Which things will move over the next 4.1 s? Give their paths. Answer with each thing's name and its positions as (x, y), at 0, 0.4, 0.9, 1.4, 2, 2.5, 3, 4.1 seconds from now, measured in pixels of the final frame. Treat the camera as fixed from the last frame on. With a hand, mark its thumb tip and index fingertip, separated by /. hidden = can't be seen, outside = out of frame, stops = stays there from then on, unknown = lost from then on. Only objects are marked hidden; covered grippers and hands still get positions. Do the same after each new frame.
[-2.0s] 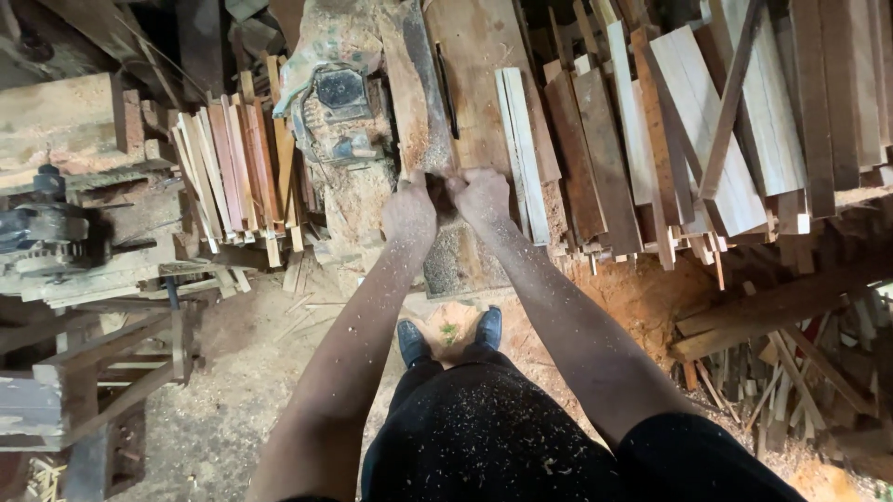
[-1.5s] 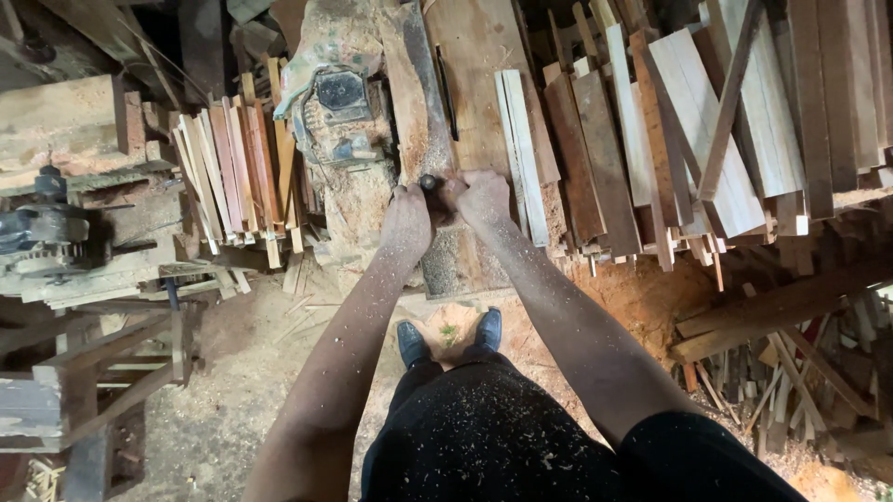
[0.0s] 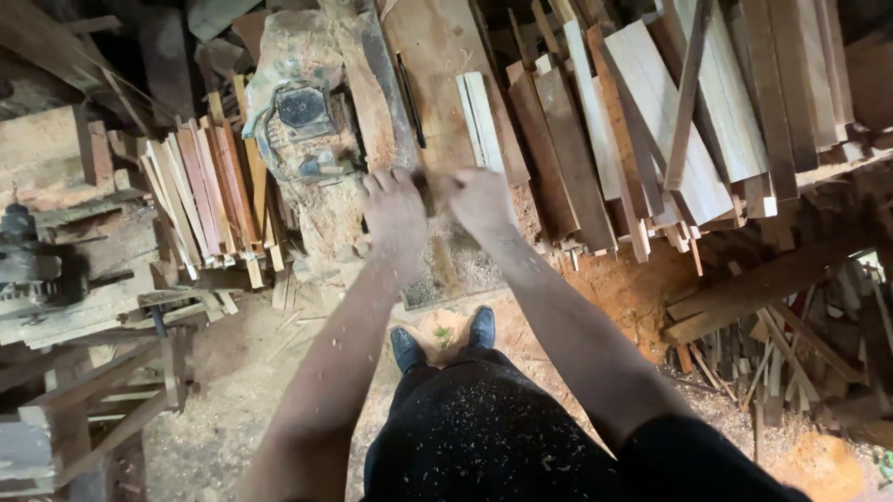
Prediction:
pale wooden slat: (476, 151) (482, 155) (507, 150) (461, 211) (445, 226) (441, 209) (434, 186) (425, 149)
thin pale wooden strip: (491, 148) (495, 154) (516, 147) (490, 147) stops
left hand: (405, 195)/(403, 182) (487, 202)/(480, 166) (505, 186)/(497, 170) (460, 222)/(456, 222) (449, 251)/(447, 249) (447, 238)/(443, 239) (483, 275)/(450, 231) (462, 239)/(442, 201)
right hand: (448, 180)/(444, 178) (480, 181)/(494, 184) (520, 170)/(528, 161) (463, 232)/(467, 229) (427, 209)/(448, 211) (423, 193)/(441, 192) (419, 178)/(437, 178) (438, 181)/(442, 185)

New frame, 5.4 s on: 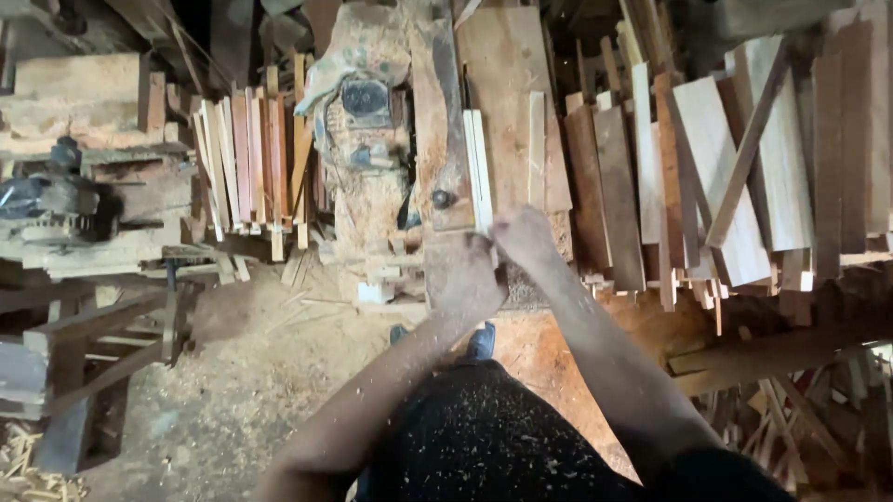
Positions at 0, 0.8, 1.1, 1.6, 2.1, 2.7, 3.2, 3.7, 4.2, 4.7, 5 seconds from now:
pale wooden slat: (481, 195) (497, 178) (484, 238) (481, 232) (480, 225) (478, 212) (478, 200) (478, 185) (475, 171) (474, 153) (478, 181)
left hand: (502, 272)/(494, 259) (501, 265)/(494, 255) (492, 294)/(477, 283) (492, 307)/(473, 267) (497, 300)/(473, 261) (497, 295)/(473, 258) (490, 296)/(481, 239) (479, 281)/(476, 225) (485, 263)/(475, 205) (480, 246)/(475, 191) (495, 273)/(485, 224)
right hand: (487, 229)/(492, 239) (487, 192)/(502, 215) (461, 239)/(481, 248) (465, 229)/(487, 234) (468, 221)/(485, 225) (465, 210)/(482, 215) (462, 198)/(481, 202) (472, 216)/(481, 214) (473, 197)/(477, 192) (474, 181)/(479, 177) (479, 211)/(483, 211)

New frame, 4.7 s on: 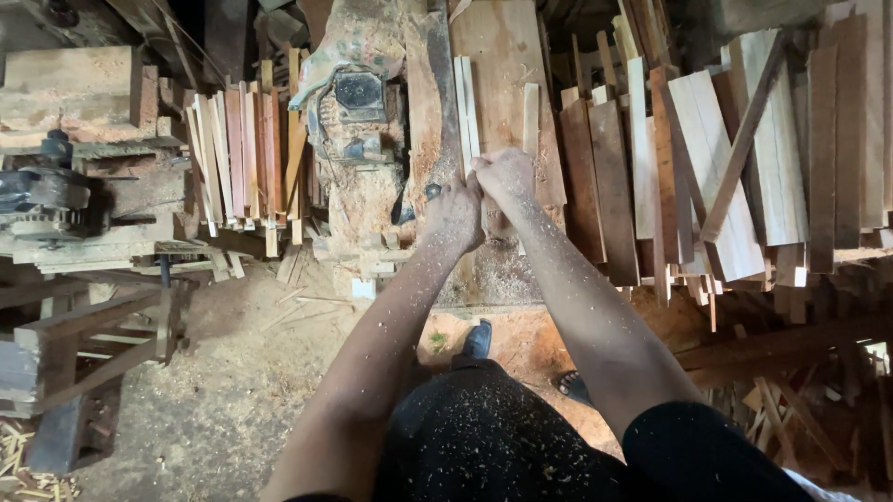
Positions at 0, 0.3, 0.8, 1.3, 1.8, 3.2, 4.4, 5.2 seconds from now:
pale wooden slat: (469, 139) (472, 168) (486, 220) (485, 215) (393, 187) (196, 149) (220, 162) (220, 162)
thin pale wooden strip: (530, 151) (530, 151) (526, 169) (504, 217) (411, 188) (191, 143) hidden hidden
orange-brown wooden board: (579, 179) (579, 179) (579, 179) (579, 179) (579, 179) hidden (580, 163) (574, 160)
left hand: (474, 234)/(469, 178) (489, 261)/(479, 211) (492, 294)/(491, 277) (499, 272)/(483, 268) (418, 266)/(407, 253) (220, 198)/(216, 192) (586, 222)/(584, 210) (599, 237)/(582, 236)
right hand: (469, 169)/(474, 165) (473, 198)/(478, 199) (509, 220)/(529, 215) (502, 270)/(499, 257) (409, 260)/(405, 249) (247, 207)/(242, 187) (589, 210)/(602, 197) (603, 222)/(615, 204)

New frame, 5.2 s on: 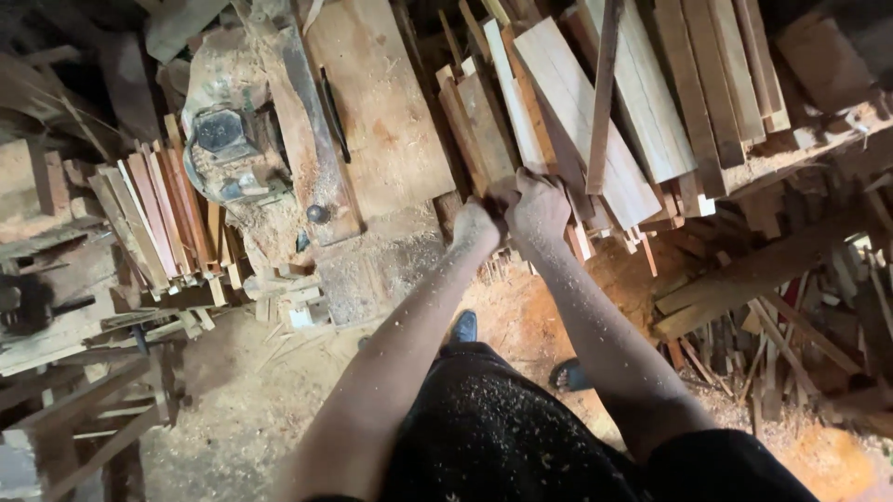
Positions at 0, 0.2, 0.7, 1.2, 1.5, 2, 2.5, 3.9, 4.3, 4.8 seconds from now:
orange-brown wooden board: (467, 142) (468, 147) (467, 168) (454, 163) stops
dark gray-brown wooden board: (494, 153) (494, 156) (496, 154) (488, 155) (477, 171) stops
pinkish wooden board: (573, 156) (573, 156) (573, 156) (573, 156) (573, 156) (565, 159) (565, 168) (417, 208) (401, 234) (379, 240)
left hand: (510, 214)/(497, 216) (503, 208)/(486, 216) (485, 229)/(481, 221) (500, 221)/(497, 197) (497, 213)/(481, 206) (540, 192)/(535, 191) (568, 188)/(547, 190) (446, 272)/(439, 268) (415, 286)/(417, 287) (392, 294)/(389, 292)
right hand: (508, 199)/(517, 177) (508, 198)/(517, 180) (516, 193)/(519, 176) (509, 196)/(506, 188) (499, 207)/(493, 200) (533, 195)/(529, 185) (564, 225)/(571, 213) (408, 226)/(425, 219) (375, 244)/(408, 227) (353, 254)/(382, 241)

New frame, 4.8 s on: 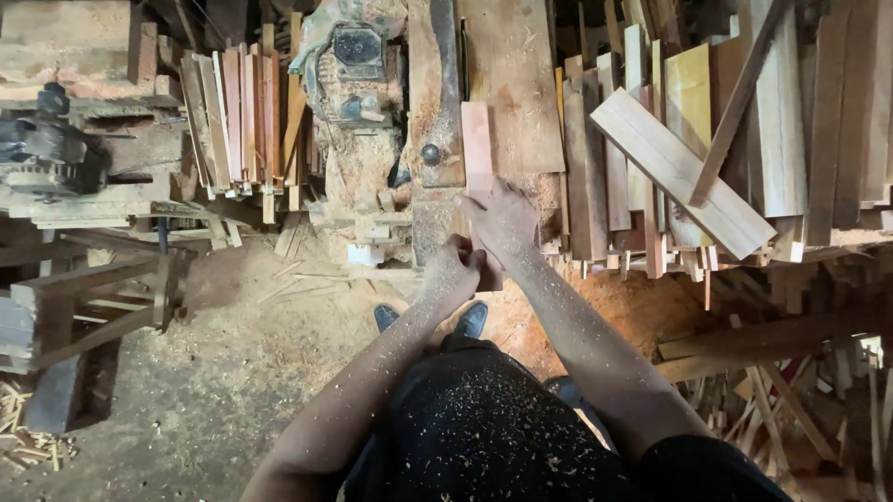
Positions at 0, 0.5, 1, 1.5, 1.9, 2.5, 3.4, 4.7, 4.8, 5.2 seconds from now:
pinkish wooden board: (481, 192) (480, 187) (478, 174) (479, 160) (479, 151) (477, 130) (477, 103) (484, 165) (482, 190) (495, 158)
left hand: (478, 247)/(469, 246) (477, 243)/(469, 241) (477, 231)/(468, 228) (484, 262)/(472, 202) (475, 249)/(475, 191) (472, 226)/(474, 172) (465, 189)/(473, 157) (509, 238)/(488, 225) (502, 246)/(480, 247) (473, 178)/(470, 191)
right hand: (458, 197)/(484, 194) (453, 182)/(472, 196) (460, 168)/(468, 182) (458, 160)/(481, 168) (462, 147)/(485, 154) (479, 149)/(486, 163) (473, 140)/(477, 140) (486, 209)/(492, 214) (495, 224)/(493, 222) (504, 159)/(500, 146)

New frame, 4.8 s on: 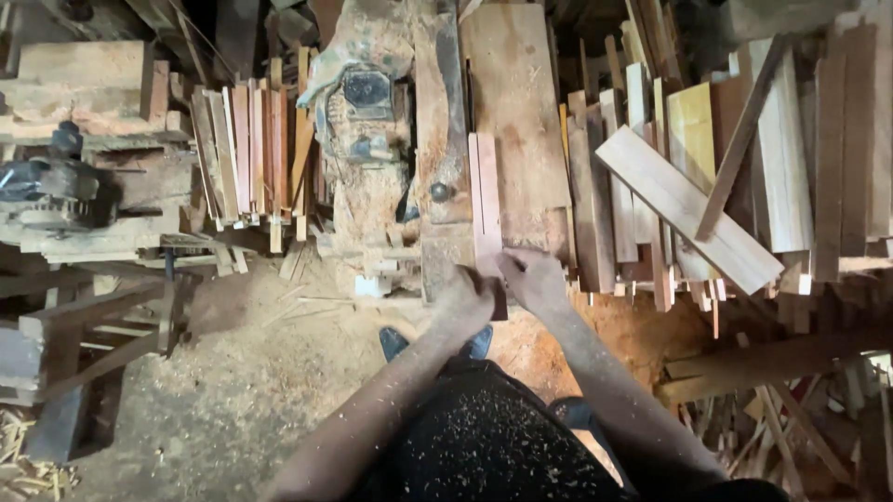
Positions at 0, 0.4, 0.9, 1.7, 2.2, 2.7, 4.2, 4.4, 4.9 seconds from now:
pinkish wooden board: (487, 223) (500, 201) (486, 226) (486, 216) (486, 204) (483, 175) (504, 212) (550, 190) (516, 199)
left hand: (508, 280)/(485, 280) (479, 223)/(476, 234) (497, 289)/(475, 262) (488, 325)/(481, 260) (492, 290)/(477, 230) (483, 272)/(474, 206) (512, 294)/(512, 279) (543, 259)/(546, 238) (522, 239)/(526, 254)
right hand: (500, 257)/(498, 255) (509, 201)/(505, 188) (487, 218)/(486, 213) (482, 208)/(487, 201) (483, 194)/(485, 189) (480, 170)/(482, 169) (510, 244)/(521, 233) (550, 210)/(563, 201) (516, 225)/(525, 214)

